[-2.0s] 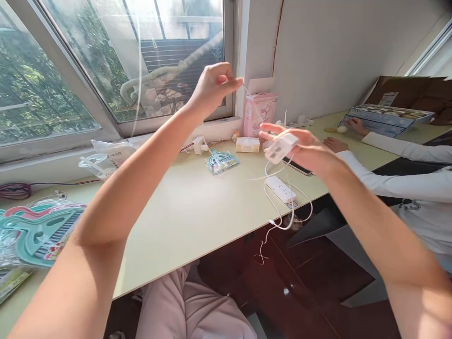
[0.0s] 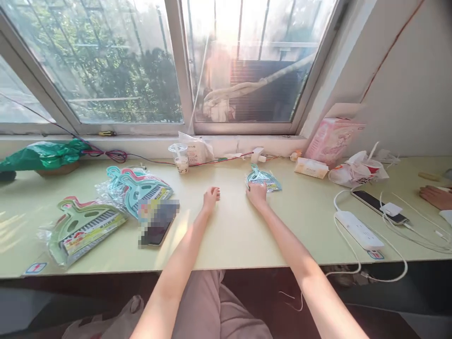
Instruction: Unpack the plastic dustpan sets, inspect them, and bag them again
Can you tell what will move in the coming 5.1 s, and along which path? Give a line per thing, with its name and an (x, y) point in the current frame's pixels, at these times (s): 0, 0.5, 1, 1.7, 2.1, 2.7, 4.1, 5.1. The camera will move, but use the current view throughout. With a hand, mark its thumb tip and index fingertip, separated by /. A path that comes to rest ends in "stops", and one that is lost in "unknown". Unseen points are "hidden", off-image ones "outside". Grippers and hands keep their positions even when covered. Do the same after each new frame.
mint green dustpan: (263, 179) (218, 180) (226, 180) (227, 182) (228, 183) (228, 180) (215, 193) (214, 191)
small mint green brush: (263, 179) (218, 180) (226, 180) (227, 182) (228, 183) (228, 180) (251, 200) (226, 200)
yellow label card: (271, 187) (223, 192) (232, 192) (235, 193) (236, 193) (235, 192) hidden (270, 192)
clear plastic bag: (263, 181) (219, 182) (226, 179) (133, 155) (119, 175) (158, 179) stops
right hand: (249, 187)/(246, 185) (220, 196)/(219, 192) (234, 188)/(237, 187) (236, 188)/(238, 187) (237, 188)/(240, 187) (237, 186)/(240, 185) (248, 187)/(252, 189) (234, 187)/(233, 186)

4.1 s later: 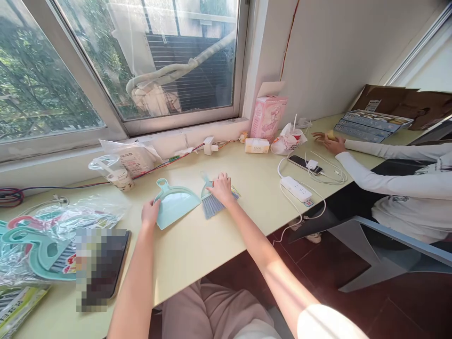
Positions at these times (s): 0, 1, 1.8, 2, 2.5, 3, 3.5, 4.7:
mint green dustpan: (175, 204) (171, 205) (196, 210) (197, 208) (176, 199) (173, 195) (185, 194) (196, 184)
small mint green brush: (214, 199) (187, 210) (197, 209) (198, 209) (177, 198) (174, 195) (185, 194) (196, 184)
yellow label card: hidden (228, 186) (228, 186) (228, 186) (222, 183) (209, 191) (190, 202) (202, 192)
clear plastic bag: (92, 209) (92, 209) (92, 209) (92, 209) (92, 209) (92, 209) (92, 209) (150, 223)
left hand: (160, 200)/(161, 203) (165, 196)/(168, 193) (189, 200)/(189, 196) (190, 200)/(191, 197) (166, 198)/(167, 196) (170, 200)/(168, 194) (188, 203)/(181, 193) (162, 212)/(162, 201)
right hand: (206, 187)/(212, 187) (192, 193)/(190, 192) (192, 194)/(193, 191) (193, 193)/(195, 192) (224, 186)/(226, 181) unknown

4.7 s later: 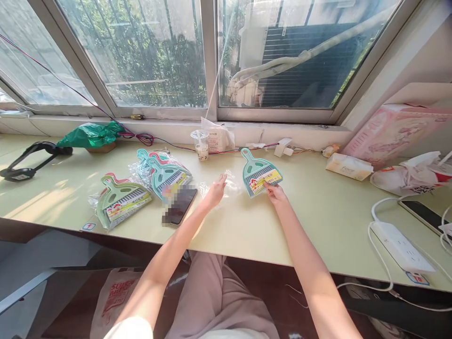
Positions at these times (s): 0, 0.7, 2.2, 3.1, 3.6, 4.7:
mint green dustpan: (259, 174) (249, 190) (240, 180) (245, 173) (253, 174) (239, 175)
small mint green brush: (259, 174) (249, 190) (240, 180) (245, 173) (253, 174) (239, 175)
yellow label card: (265, 183) (261, 191) (249, 185) (252, 184) (260, 184) (242, 181)
clear plastic bag: (219, 186) (216, 179) (230, 165) (244, 167) (254, 174) (239, 176)
left hand: (225, 183)/(227, 175) (224, 188)/(224, 178) (233, 177)/(238, 174) (241, 178)/(234, 170) (257, 193)/(252, 181) (231, 184)/(231, 179)
right hand: (262, 183)/(269, 179) (262, 192)/(259, 187) (246, 186)/(249, 181) (257, 181)/(257, 179) (264, 179)/(265, 182) (259, 189)/(252, 179)

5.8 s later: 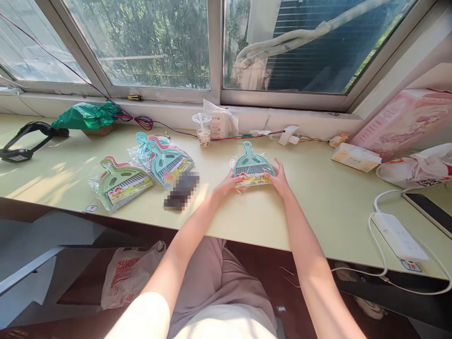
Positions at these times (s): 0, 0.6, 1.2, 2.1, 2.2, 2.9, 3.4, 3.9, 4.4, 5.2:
mint green dustpan: (251, 167) (252, 162) (214, 157) (223, 162) (231, 164) (246, 159) (240, 156) (235, 152) (245, 162) (281, 148)
small mint green brush: (251, 167) (252, 162) (214, 157) (223, 162) (231, 164) (246, 159) (240, 156) (236, 152) (245, 162) (281, 148)
yellow label card: (253, 179) (252, 174) (219, 166) (226, 168) (233, 171) (247, 171) (253, 173) (281, 181) (289, 171) (289, 171)
clear plastic bag: (251, 169) (252, 163) (215, 159) (223, 162) (231, 165) (247, 162) (241, 156) (236, 152) (242, 158) (228, 159)
left hand: (247, 176)/(244, 167) (241, 169)/(240, 165) (204, 163)/(204, 161) (217, 171)/(209, 156) (225, 174)/(215, 156) (236, 166)/(229, 158) (231, 164)/(227, 154) (230, 166)/(226, 154) (222, 156)/(230, 155) (222, 158)/(204, 151)
right hand: (264, 172)/(270, 160) (265, 169)/(270, 159) (265, 165)/(259, 166) (256, 173)/(253, 172) (255, 173)/(254, 167) (263, 166)/(262, 167) (258, 173)/(258, 173) (284, 163)/(290, 162) (253, 171)/(255, 173) (280, 163)/(283, 170)

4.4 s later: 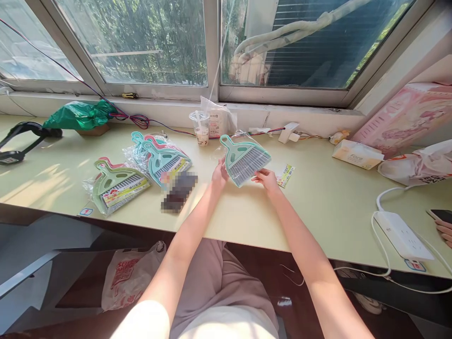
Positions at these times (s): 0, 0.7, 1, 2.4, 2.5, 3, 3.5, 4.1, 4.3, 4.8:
mint green dustpan: (244, 161) (281, 147) (249, 159) (228, 153) (239, 158) (249, 175) (233, 179) (231, 192) stops
small mint green brush: (244, 161) (281, 147) (249, 160) (264, 167) (259, 173) (251, 176) (266, 186) (279, 198) stops
clear plastic bag: (241, 158) (225, 161) stops
left hand: (221, 156)/(229, 154) (220, 158)/(202, 151) (232, 158)/(234, 150) (213, 152)/(215, 146) (226, 154)/(229, 149) (251, 169)/(251, 162) (232, 160)/(232, 167) (206, 155)/(210, 162) (200, 157)/(206, 162) (204, 157)/(210, 162)
right hand: (253, 171)/(254, 173) (280, 162)/(284, 170) (259, 171)/(260, 173) (265, 165)/(265, 166) (259, 167)/(261, 168) (256, 167)/(253, 169) (264, 169)/(267, 178) (295, 175)/(296, 179) (320, 176)/(317, 176) (313, 186)/(311, 185)

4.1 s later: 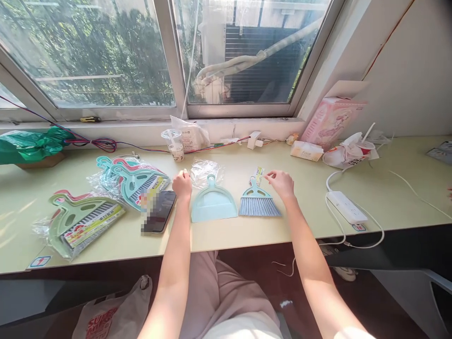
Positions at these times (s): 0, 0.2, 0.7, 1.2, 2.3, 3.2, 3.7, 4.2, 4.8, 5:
mint green dustpan: (213, 202) (213, 202) (213, 202) (213, 202) (223, 192) (225, 194) (212, 172) (214, 172) stops
small mint green brush: (257, 199) (257, 199) (257, 199) (257, 199) (224, 192) (225, 194) (213, 172) (215, 172) stops
yellow label card: (259, 175) (259, 175) (259, 175) (259, 175) (259, 175) hidden hidden hidden (229, 178) (227, 177)
left hand: (184, 171)/(190, 177) (178, 174)/(186, 178) (182, 173)/(189, 177) (195, 174)/(195, 179) (222, 181)/(222, 176) (222, 184)/(222, 182) (207, 175)/(205, 170) (215, 177)/(209, 169) (224, 183)/(215, 171) (222, 181)/(213, 169)
right hand: (265, 176)/(266, 179) (284, 174)/(282, 174) (281, 183)/(280, 183) (275, 183)/(274, 184) (227, 176)/(226, 178) (245, 168)/(245, 169) unknown

